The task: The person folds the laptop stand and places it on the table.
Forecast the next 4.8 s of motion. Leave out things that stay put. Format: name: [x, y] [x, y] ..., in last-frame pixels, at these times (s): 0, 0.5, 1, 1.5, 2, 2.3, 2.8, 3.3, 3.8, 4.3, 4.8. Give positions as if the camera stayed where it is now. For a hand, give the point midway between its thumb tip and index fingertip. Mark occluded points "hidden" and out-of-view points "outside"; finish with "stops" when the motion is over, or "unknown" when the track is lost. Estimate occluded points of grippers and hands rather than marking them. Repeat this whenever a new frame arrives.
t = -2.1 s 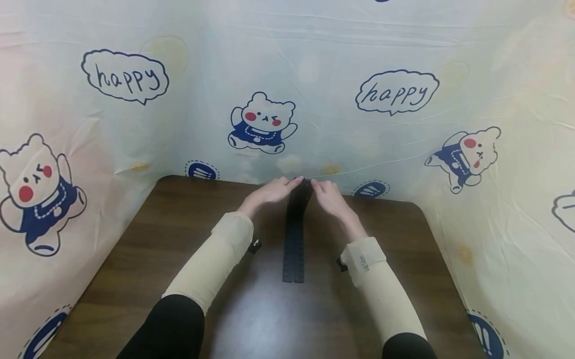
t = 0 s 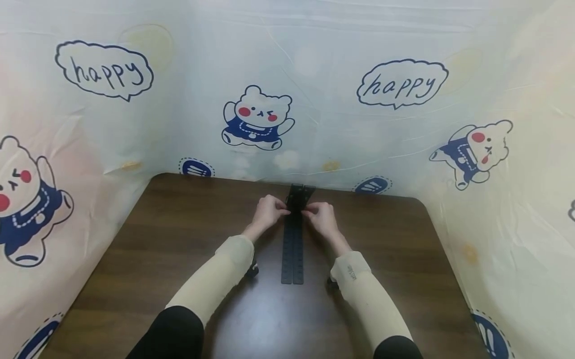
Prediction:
left hand: [281, 211] [282, 208] [281, 204] [281, 204] [286, 202] [286, 193] [281, 202] [279, 200] [280, 204] [280, 203] [279, 211]
right hand: [295, 210] [294, 209] [296, 205] [295, 204] [298, 208] [299, 197] [296, 203] [295, 202] [294, 204] [294, 202] [297, 210]

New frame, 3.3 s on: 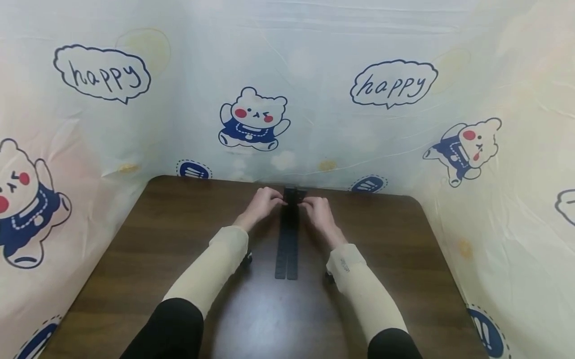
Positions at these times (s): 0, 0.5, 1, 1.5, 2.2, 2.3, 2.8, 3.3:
left hand: [276, 200] [277, 204] [277, 203] [276, 211] [274, 226] [274, 228] [272, 238] [271, 238]
right hand: [292, 202] [291, 204] [291, 202] [294, 209] [291, 225] [290, 228] [290, 237] [286, 240]

